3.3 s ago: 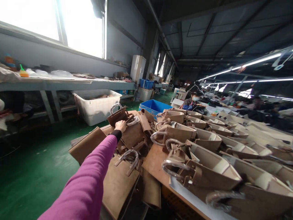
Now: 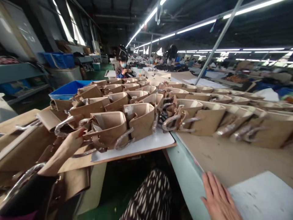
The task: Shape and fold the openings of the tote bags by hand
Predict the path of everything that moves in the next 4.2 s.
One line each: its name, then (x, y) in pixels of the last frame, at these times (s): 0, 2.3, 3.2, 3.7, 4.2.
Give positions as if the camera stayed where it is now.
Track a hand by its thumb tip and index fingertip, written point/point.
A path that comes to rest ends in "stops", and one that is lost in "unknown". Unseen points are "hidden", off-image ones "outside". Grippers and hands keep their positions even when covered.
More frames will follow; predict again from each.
tan tote bag with plastic-wrapped handles: (108, 130) (96, 136) (109, 134) (101, 141) (93, 148)
left hand: (84, 138)/(91, 133) (82, 157)/(80, 166) (121, 190)/(125, 173) (92, 170)/(98, 163) unknown

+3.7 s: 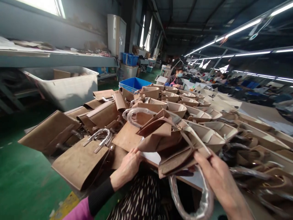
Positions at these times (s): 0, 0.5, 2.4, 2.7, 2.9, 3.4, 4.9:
tan tote bag with plastic-wrapped handles: (163, 145) (155, 148) (152, 147) (164, 182) (161, 202) (165, 216) (161, 207)

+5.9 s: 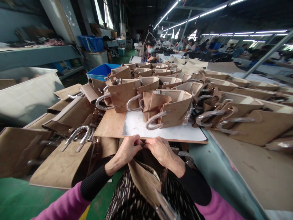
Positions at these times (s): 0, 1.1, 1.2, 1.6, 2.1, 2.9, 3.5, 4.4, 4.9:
tan tote bag with plastic-wrapped handles: (146, 169) (282, 206) (256, 193) (157, 150) (135, 145) (134, 132) (125, 133) (122, 130) (123, 131)
left hand: (139, 148)/(136, 148) (254, 158)/(254, 162) (232, 148)/(232, 151) (143, 126)/(144, 129) (123, 114)/(129, 118) (129, 109)/(133, 109) (115, 117)/(119, 110) (112, 113)/(116, 109) (117, 113)/(118, 116)
right hand: (145, 144)/(146, 148) outside (281, 162)/(285, 181) (164, 126)/(165, 132) (149, 121)/(148, 128) (138, 107)/(138, 109) (137, 109)/(139, 114) (130, 110)/(130, 114) (136, 121)/(133, 114)

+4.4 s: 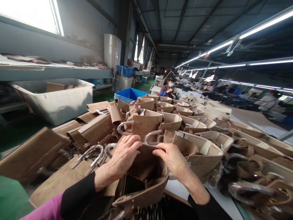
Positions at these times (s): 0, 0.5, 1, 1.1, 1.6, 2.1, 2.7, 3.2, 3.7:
tan tote bag with plastic-wrapped handles: (143, 174) (144, 176) (149, 179) (150, 179) (152, 177) (152, 173) (148, 170) (145, 172) (140, 175)
left hand: (136, 148)/(142, 146) (142, 150)/(142, 154) (142, 152)/(142, 152) (144, 152)/(143, 154) (151, 152)/(150, 159) (149, 146)/(145, 147) (142, 145)/(142, 141) (137, 147)/(138, 146) (136, 148)/(138, 147)
right hand: (155, 150)/(153, 155) (160, 168)/(157, 156) (168, 158)/(167, 158) (168, 157)/(167, 159) (164, 153)/(162, 155) (163, 149)/(162, 154) (157, 147)/(156, 153) (151, 145)/(154, 153) (139, 146)/(140, 149)

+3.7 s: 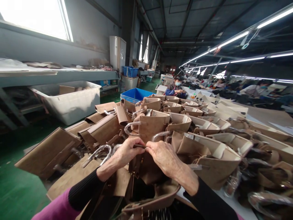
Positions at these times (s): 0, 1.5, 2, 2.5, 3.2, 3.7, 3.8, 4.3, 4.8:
tan tote bag with plastic-wrapped handles: (149, 178) (184, 204) (168, 192) (150, 165) (160, 169) (163, 174) (163, 174) (162, 173) (161, 172)
left hand: (144, 150)/(146, 150) (149, 182)/(151, 170) unknown
right hand: (148, 148)/(148, 151) (236, 210)/(227, 206) (209, 204)/(191, 196) (181, 202)/(188, 183) (181, 169)/(179, 170) (186, 168)/(184, 159) (186, 167)/(184, 161) (184, 159)/(186, 165) (178, 161)/(179, 151)

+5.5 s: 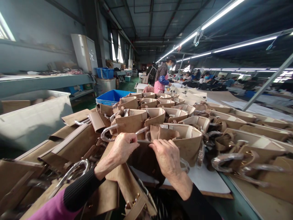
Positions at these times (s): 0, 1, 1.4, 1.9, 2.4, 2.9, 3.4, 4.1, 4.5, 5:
tan tote bag with plastic-wrapped handles: (140, 168) (132, 167) (137, 167) (132, 168) (140, 167) (140, 165) (141, 164) (141, 162) stops
left hand: (137, 144)/(134, 148) (122, 149)/(125, 143) (126, 148)/(134, 136) (121, 153)/(127, 144) unknown
right hand: (152, 144)/(153, 149) (145, 147)/(146, 151) (158, 152)/(152, 153) (154, 150)/(150, 152) (157, 144)/(154, 145) (153, 144)/(153, 144) (153, 143)/(151, 142) (147, 140)/(149, 143) (144, 138)/(143, 141) (143, 138)/(141, 139)

